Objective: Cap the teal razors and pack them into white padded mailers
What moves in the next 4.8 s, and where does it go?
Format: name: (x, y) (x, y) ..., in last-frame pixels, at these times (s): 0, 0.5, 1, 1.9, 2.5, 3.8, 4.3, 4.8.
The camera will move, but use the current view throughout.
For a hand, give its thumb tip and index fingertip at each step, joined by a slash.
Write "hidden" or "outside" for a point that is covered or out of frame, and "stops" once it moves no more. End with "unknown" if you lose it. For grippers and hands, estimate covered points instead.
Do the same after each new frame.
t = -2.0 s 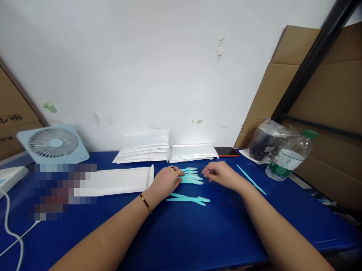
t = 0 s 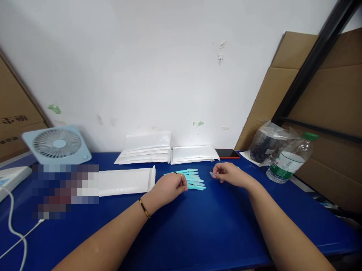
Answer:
white padded mailer: (118, 181) (118, 181) (118, 181) (118, 181) (115, 183) (154, 188) stops
bunch of teal razors: (191, 179) (191, 179) (189, 179) (189, 172) (209, 171) (221, 162) (211, 162) (217, 162)
left hand: (187, 189)/(185, 190) (186, 184)/(184, 184) (186, 191)/(184, 171) (197, 187)/(197, 176) (140, 205)/(152, 164) (198, 191)/(188, 153) (218, 164)/(214, 158) (219, 159)/(217, 143)
right hand: (213, 178)/(214, 178) (206, 184)/(205, 184) (198, 191)/(191, 167) (181, 180)/(180, 171) (203, 158)/(200, 159) (208, 156)/(204, 153) (197, 165)/(195, 162) unknown

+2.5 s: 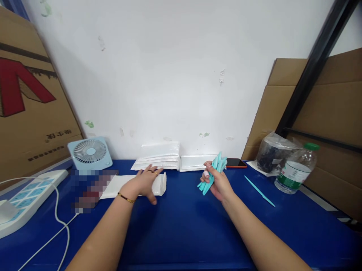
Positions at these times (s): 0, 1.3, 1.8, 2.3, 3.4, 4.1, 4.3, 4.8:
white padded mailer: (134, 185) (167, 190) (166, 189) (166, 189) (165, 190) (169, 187) (168, 186) (164, 188)
bunch of teal razors: (213, 174) (221, 167) (214, 168) (217, 167) (201, 181) (206, 177) (207, 179) (204, 179)
left hand: (155, 205)/(164, 170) (205, 194)/(196, 161) (222, 171)/(219, 165) (223, 166)/(221, 152) (194, 185)/(192, 181) (181, 201)/(181, 174) (180, 196)/(183, 173) (182, 196)/(187, 173)
right hand: (208, 165)/(206, 166) (213, 163)/(210, 161) (204, 171)/(202, 169) unknown

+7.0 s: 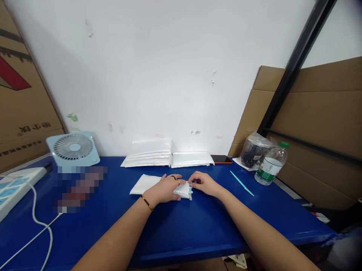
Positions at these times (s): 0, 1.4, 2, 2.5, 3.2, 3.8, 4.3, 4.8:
white padded mailer: (161, 186) (165, 204) (140, 143) (151, 145) (157, 147) stops
white padded mailer: (192, 157) (192, 157) (192, 157) (192, 157) (191, 156) (208, 163) (200, 201) (182, 168)
left hand: (179, 199)/(186, 182) (166, 220)/(162, 227) (136, 175)/(133, 166) (158, 161)/(156, 145) (160, 159)/(157, 140) (217, 188)/(196, 147) (203, 214)/(214, 189) (182, 181)/(191, 165)
right hand: (192, 184)/(189, 183) (187, 215)/(185, 210) (171, 141)/(174, 148) (162, 149)/(162, 146) (211, 156)/(207, 153) (217, 143)/(216, 150) (222, 161)/(213, 162) (206, 171)/(203, 165)

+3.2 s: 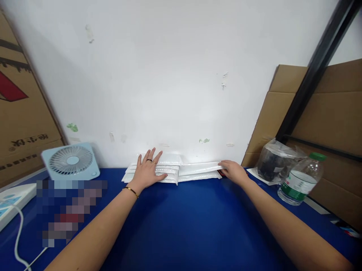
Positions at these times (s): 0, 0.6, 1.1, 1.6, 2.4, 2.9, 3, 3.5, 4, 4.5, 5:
white padded mailer: (200, 168) (235, 193) outside (195, 191) (194, 197) (174, 193) (170, 188) (154, 180) (161, 202) (158, 193) (155, 194)
bunch of teal razors: hidden hidden hidden hidden (227, 209) (218, 208) (214, 209) (207, 212) (210, 216) (200, 237) (205, 239)
left hand: (166, 174)/(163, 152) (245, 224)/(211, 164) outside/(242, 226) (196, 210)/(205, 186) (186, 212)/(193, 193) (169, 208)/(180, 194) (167, 205)/(178, 190) (152, 196)/(170, 173) (168, 213)/(171, 193) (164, 196)/(168, 185) (196, 212)/(192, 209)
right hand: (224, 168)/(219, 165) (242, 162)/(239, 170) (258, 193)/(242, 193) (222, 190)/(217, 182) (220, 189)/(219, 197) (229, 187)/(229, 199) (225, 188)/(226, 199) (220, 193)/(221, 197) (213, 217)/(207, 196) (208, 225)/(203, 201) (212, 213)/(211, 209)

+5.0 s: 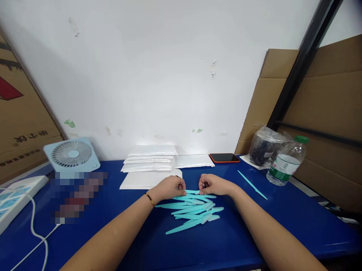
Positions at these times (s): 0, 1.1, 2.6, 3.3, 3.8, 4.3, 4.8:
white padded mailer: (150, 180) (150, 180) (150, 180) (150, 180) (150, 180) (150, 181) (130, 183)
teal razor: (191, 192) (189, 176) (184, 172) hidden hidden hidden hidden
teal razor: hidden (186, 196) (191, 196) (192, 183) (195, 184) (189, 188) (190, 182)
left hand: (186, 194)/(184, 192) (183, 178)/(180, 175) (188, 198)/(182, 196) (192, 188)/(191, 182) (193, 186)/(196, 181) (159, 185)/(171, 180) (137, 195)/(149, 174)
right hand: (201, 194)/(201, 192) (207, 180)/(209, 179) (198, 200)/(201, 198) (208, 185)/(204, 178) (212, 180)/(208, 177) (199, 187)/(194, 184) (201, 181)/(197, 179)

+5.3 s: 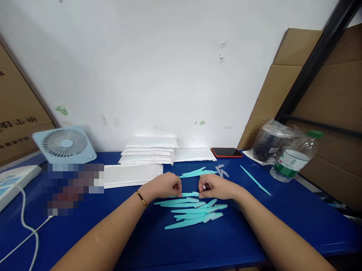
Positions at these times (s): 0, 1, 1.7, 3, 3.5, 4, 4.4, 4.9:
teal razor: (188, 194) (192, 178) hidden hidden hidden hidden hidden hidden
teal razor: (176, 202) (176, 202) (196, 181) hidden hidden hidden hidden hidden
teal razor: hidden (201, 209) (201, 209) (201, 209) (201, 210) (195, 181) hidden hidden
teal razor: hidden hidden hidden (197, 220) (197, 220) (197, 220) (197, 218) (196, 183)
left hand: (182, 196)/(180, 195) (190, 181)/(188, 177) (190, 183)/(186, 182) (188, 186)/(186, 186) (199, 209)/(194, 205) (191, 183)/(189, 185) (200, 220)/(193, 209) (190, 184)/(188, 183)
right hand: (201, 198)/(202, 193) (208, 178)/(210, 178) (214, 181)/(215, 180) (209, 187)/(212, 189) (217, 208)/(216, 202) (213, 182)/(216, 181) (216, 216)/(214, 206) (213, 183)/(215, 182)

